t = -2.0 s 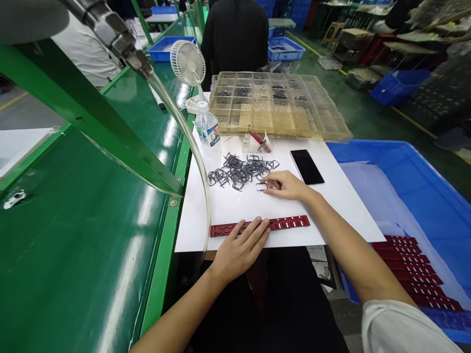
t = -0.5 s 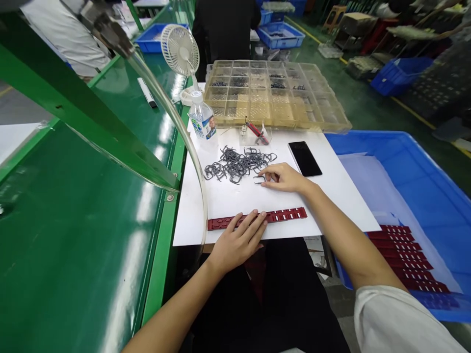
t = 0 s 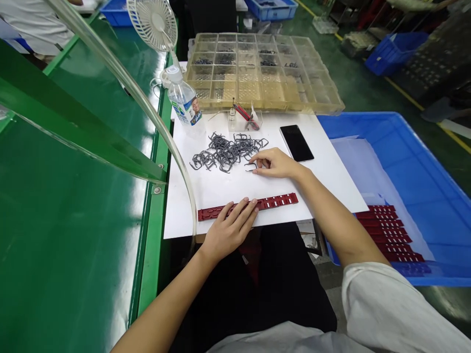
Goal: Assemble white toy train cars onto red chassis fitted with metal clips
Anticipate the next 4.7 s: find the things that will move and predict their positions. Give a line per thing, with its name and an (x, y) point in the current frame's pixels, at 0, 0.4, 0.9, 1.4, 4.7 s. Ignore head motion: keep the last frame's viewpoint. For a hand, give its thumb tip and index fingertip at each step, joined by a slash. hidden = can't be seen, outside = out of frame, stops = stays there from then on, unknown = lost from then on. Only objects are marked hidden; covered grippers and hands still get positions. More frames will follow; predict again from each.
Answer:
left hand: (249, 222)/(257, 209) (250, 222)/(257, 207) (247, 223)/(256, 205) (250, 225)/(257, 204) outside/(197, 342)

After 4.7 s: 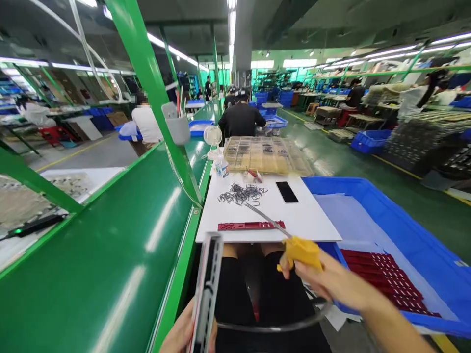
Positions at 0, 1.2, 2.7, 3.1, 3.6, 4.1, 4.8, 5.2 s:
white toy train car: (207, 294) (234, 279) (235, 291) (250, 301) (267, 243) (255, 218) (254, 221) (253, 222)
yellow air blow gun: (302, 253) outside (180, 105) (200, 123) hidden hidden hidden hidden
left hand: (192, 313)/(213, 296) (225, 290)/(228, 309) (217, 302)/(231, 296) (241, 322)/(241, 305) (238, 246)/(239, 237) (226, 222)/(225, 214) (229, 224)/(226, 217) (228, 226)/(225, 218)
right hand: (292, 259)/(279, 266) outside (163, 109)/(173, 101) (264, 291)/(259, 278) (304, 248)/(300, 237) (281, 219)/(275, 211) (281, 223)/(276, 214) (279, 223)/(274, 215)

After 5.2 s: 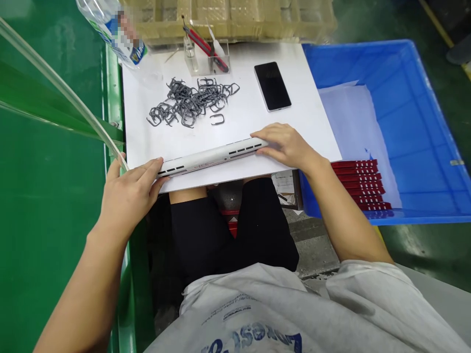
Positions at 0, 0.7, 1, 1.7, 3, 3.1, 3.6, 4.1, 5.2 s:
white toy train car: (210, 158) (226, 175) (236, 216) (242, 244) (206, 248) (206, 250) (207, 251) (211, 254) (217, 294)
left hand: (165, 174)/(161, 159) (183, 209)/(183, 188) (178, 251)/(176, 210) (180, 302)/(181, 271) (156, 262)/(133, 246) unknown
right hand: (254, 152)/(247, 137) (271, 137)/(264, 143) (296, 156)/(281, 162) (297, 193)/(284, 193) (247, 265)/(253, 223) (246, 263)/(249, 222) (246, 251)/(246, 219) (234, 266)/(237, 223) (256, 282)/(249, 239)

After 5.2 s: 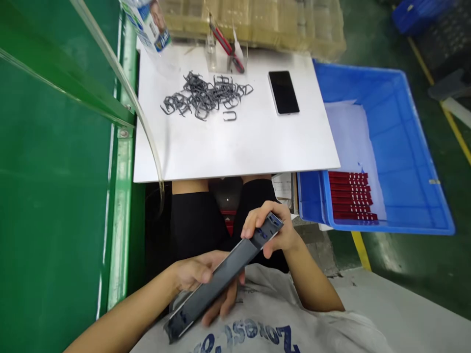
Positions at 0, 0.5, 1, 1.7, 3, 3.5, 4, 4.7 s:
white toy train car: (224, 276) (212, 244) (209, 232) (194, 246) (221, 240) (201, 270) (82, 286) (162, 233)
dark U-shaped clip: (230, 116) (229, 115) (225, 125) hidden hidden hidden hidden hidden
left hand: (211, 275)/(243, 280) (205, 289)/(229, 241) (210, 258)/(218, 232) (214, 255)/(215, 247) (228, 254)/(225, 250) (203, 273)/(212, 216) outside/(80, 282) (153, 230)/(177, 213)
right hand: (263, 264)/(258, 226) (227, 114)/(233, 109) (221, 125)/(222, 125) (203, 219)/(181, 208) (244, 236)/(233, 211) (245, 232)/(241, 202) (195, 203)/(192, 192) (203, 110)/(205, 110)

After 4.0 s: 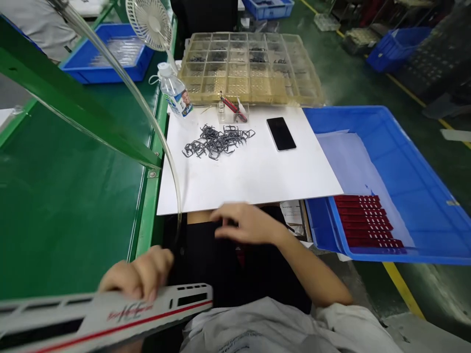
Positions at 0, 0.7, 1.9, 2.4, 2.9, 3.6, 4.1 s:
white toy train car: (121, 316) (183, 266) (204, 260) (196, 267) (218, 268) (243, 279) (244, 287)
dark U-shaped clip: hidden (212, 156) (192, 232) hidden hidden hidden hidden
left hand: outside/(118, 312) (176, 262)/(195, 245) (210, 271)/(216, 260) (211, 277)/(217, 272) (230, 280)/(229, 277) (248, 287)/(245, 277) (253, 285)/(246, 271)
right hand: (211, 236)/(208, 225) (216, 154)/(217, 155) (202, 227)/(182, 223) (202, 263)/(181, 246) (234, 260)/(222, 249) (269, 274)/(258, 261) (273, 278)/(273, 246)

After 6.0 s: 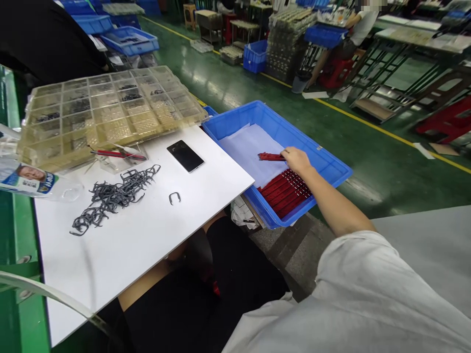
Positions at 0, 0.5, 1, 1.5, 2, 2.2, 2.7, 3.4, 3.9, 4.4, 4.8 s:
dark U-shaped clip: (174, 198) (174, 198) (174, 198) (174, 198) (174, 198) (174, 198) (174, 198) (163, 193) (158, 202) stops
red chassis strip: (274, 157) (199, 218) (157, 238) (140, 244) (140, 244) (140, 244) (124, 261) stops
right hand: (284, 157)/(280, 158) (204, 208)/(201, 212) (151, 237)/(147, 242) (146, 176)/(156, 180) (155, 178)/(161, 182) (158, 177)/(164, 181) (155, 193)/(168, 187) (165, 193)/(157, 188) (165, 194)/(162, 192) stops

